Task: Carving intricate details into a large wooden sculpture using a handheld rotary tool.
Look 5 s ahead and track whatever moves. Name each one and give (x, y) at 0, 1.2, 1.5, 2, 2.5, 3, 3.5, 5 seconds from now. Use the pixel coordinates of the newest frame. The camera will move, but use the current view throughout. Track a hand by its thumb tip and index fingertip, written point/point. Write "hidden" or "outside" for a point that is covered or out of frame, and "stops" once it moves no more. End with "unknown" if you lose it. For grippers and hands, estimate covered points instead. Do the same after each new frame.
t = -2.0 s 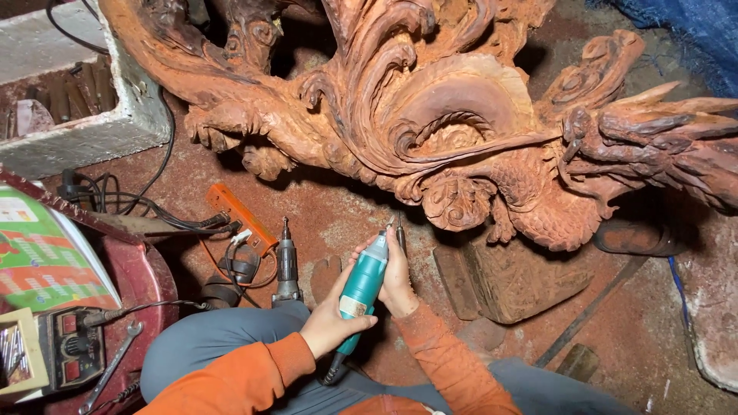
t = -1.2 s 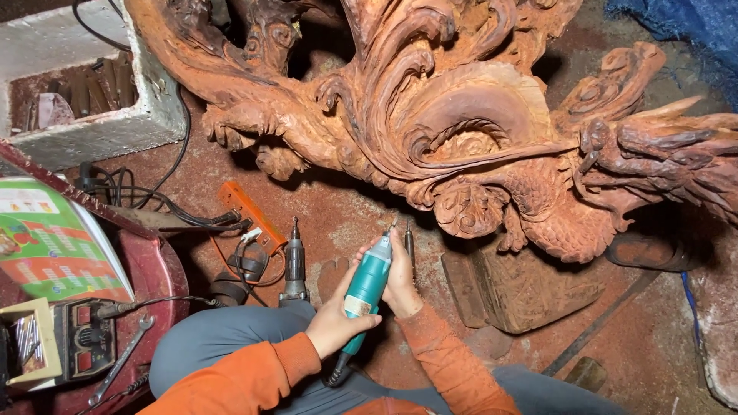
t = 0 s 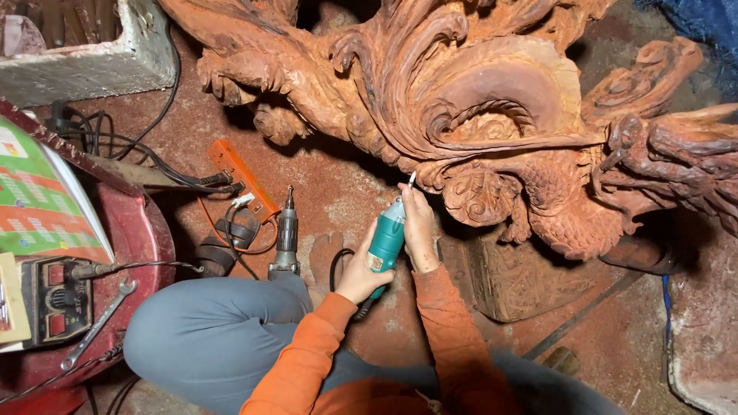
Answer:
teal rotary tool: (385, 244) (371, 231) (352, 201) (355, 195) (353, 200) (352, 212) (357, 213) (372, 238)
left hand: (399, 272)/(381, 216) (372, 269)/(366, 206) (326, 235)/(353, 177) (328, 224)/(359, 169) (329, 231)/(357, 175) (331, 246)/(353, 188) (340, 249)/(356, 190) (367, 276)/(363, 216)
right hand: (403, 187)/(397, 185) (405, 185)/(381, 193) (401, 177)/(376, 174) (407, 173)/(382, 167) (404, 179)/(379, 175) (397, 184)/(376, 183) (403, 181)/(380, 182) (404, 195)/(388, 200)

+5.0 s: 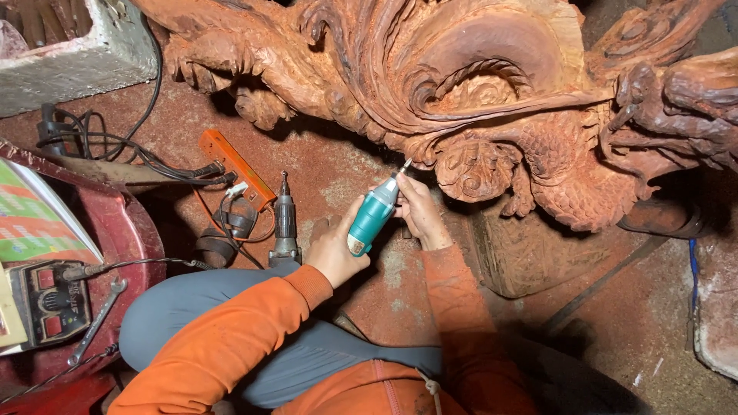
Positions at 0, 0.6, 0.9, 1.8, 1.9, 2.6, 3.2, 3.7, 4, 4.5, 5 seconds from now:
teal rotary tool: (370, 220) (377, 224) (379, 224) (376, 225) (374, 219) (377, 204) (378, 214) (383, 221) (388, 225) (398, 235) (392, 219)
left hand: (366, 260)/(358, 198) (373, 259)/(366, 198) (376, 260)/(369, 199) (374, 266)/(364, 199) (370, 260)/(361, 192) (368, 245)/(370, 177) (372, 255)/(367, 190) (383, 262)/(371, 198) (393, 265)/(374, 202) (412, 274)/(385, 210) (403, 258)/(377, 195)
right hand: (400, 172)/(385, 179) (405, 174)/(391, 180) (407, 175)/(393, 182) (404, 173)/(388, 175) (402, 164)/(382, 169) (410, 154)/(383, 163) (406, 162)/(381, 170) (403, 167)/(386, 174) (405, 170)/(389, 175) (410, 177)/(397, 181) (409, 160)/(388, 168)

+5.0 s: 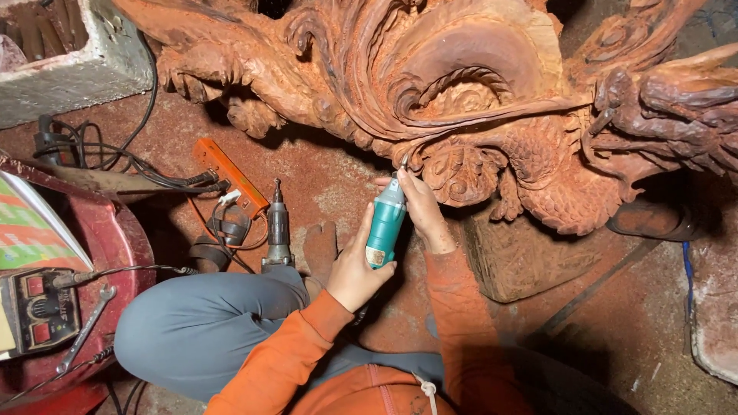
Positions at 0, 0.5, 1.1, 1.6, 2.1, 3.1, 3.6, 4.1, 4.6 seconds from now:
teal rotary tool: (385, 227) (393, 239) (396, 249) (377, 231) (379, 229) (387, 230) (374, 235) (375, 224) (382, 239)
left hand: (396, 266)/(370, 203) (412, 264)/(378, 206) (412, 284)/(380, 224) (384, 257)/(364, 206) (384, 256)/(369, 206) (401, 257)/(374, 203) (395, 259)/(361, 206) (385, 258)/(361, 201) (401, 259)/(370, 208)
right hand: (401, 169)/(381, 177) (400, 176)/(385, 187) (402, 189)/(396, 193) (392, 180)/(385, 178) (396, 182)/(393, 186) (396, 171)/(391, 180) (382, 178)/(379, 191) (390, 173)/(383, 181) (387, 182)/(386, 190)

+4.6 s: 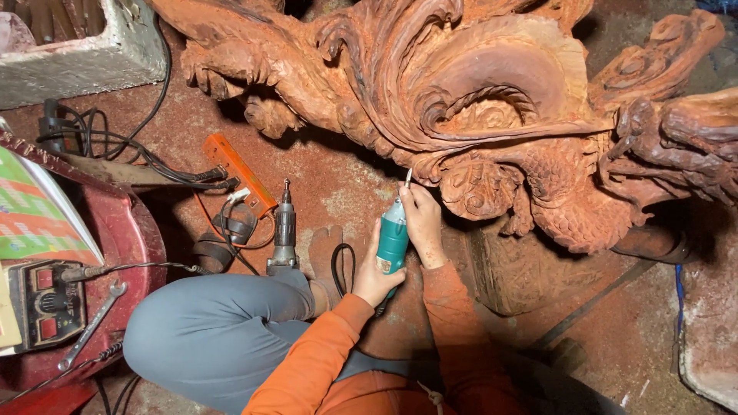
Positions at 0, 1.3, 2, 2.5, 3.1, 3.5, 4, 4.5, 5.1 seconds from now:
teal rotary tool: (391, 244) (366, 220) (354, 203) (352, 181) (396, 245) (392, 234) (373, 211) (373, 211) (370, 201)
left hand: (410, 266)/(381, 212) (358, 259)/(369, 194) (340, 241)/(363, 176) (323, 214)/(365, 155) (424, 268)/(378, 215) (409, 262)/(382, 200) (363, 251)/(366, 188) (363, 249)/(368, 185) (356, 237)/(363, 182)
right hand: (401, 188)/(398, 195) (403, 185)/(390, 186) (399, 176)/(383, 181) (402, 167)/(385, 171) (391, 184)/(399, 201) (403, 178)/(404, 195) (402, 166)/(388, 165) stops

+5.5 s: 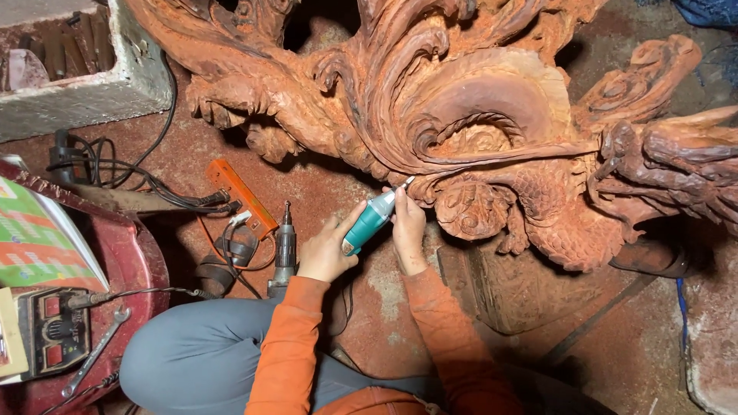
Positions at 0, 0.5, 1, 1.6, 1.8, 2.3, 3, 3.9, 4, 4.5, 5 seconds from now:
teal rotary tool: (367, 225) (373, 242) (390, 251) (392, 254) (392, 257) (394, 261) (399, 261) (398, 270) (397, 270) (380, 255) (365, 233)
left hand: (352, 258)/(361, 205) (374, 275)/(365, 223) (400, 279)/(379, 229) (405, 280)/(380, 228) (408, 283)/(383, 231) (414, 285)/(384, 233) (408, 292)/(387, 239) (410, 306)/(393, 237) (411, 304)/(393, 236) (377, 300)/(374, 231) (348, 271)/(369, 207)
right hand: (398, 191)/(387, 190) (392, 198)/(387, 200) (398, 204)/(399, 216) (396, 204)/(401, 218) (399, 206)/(404, 222) (399, 210)/(406, 226) (413, 216)/(413, 224) (420, 212)/(411, 210) (419, 211)/(409, 209) (408, 206)/(393, 207) (406, 197)/(391, 198)

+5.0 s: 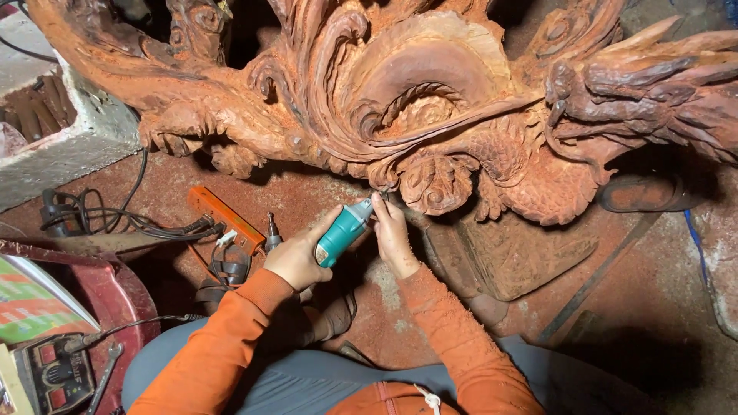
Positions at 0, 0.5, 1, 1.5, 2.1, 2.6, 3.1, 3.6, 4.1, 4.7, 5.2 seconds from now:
teal rotary tool: (340, 235) (338, 250) (354, 247) (354, 245) (374, 251) (372, 250) (368, 249) (368, 247) (388, 252) (405, 237) (390, 238)
left hand: (329, 276)/(338, 210) (331, 290)/(334, 222) (340, 284)/(352, 220) (344, 283)/(352, 217) (381, 285)/(373, 213) (385, 282)/(372, 214) (374, 286)/(370, 213) (368, 284)/(369, 212) (401, 275)/(397, 204) (422, 257)/(408, 197) (397, 253)/(398, 196)
right hand: (374, 191)/(362, 195) (366, 202)/(357, 207) (389, 207)/(378, 212) (387, 201)/(377, 206) (408, 195)/(381, 208) (404, 195)/(378, 208) (403, 190)/(374, 206) (399, 186)/(381, 197) (417, 189)/(383, 194) (423, 182)/(399, 198) (417, 185)/(380, 195)

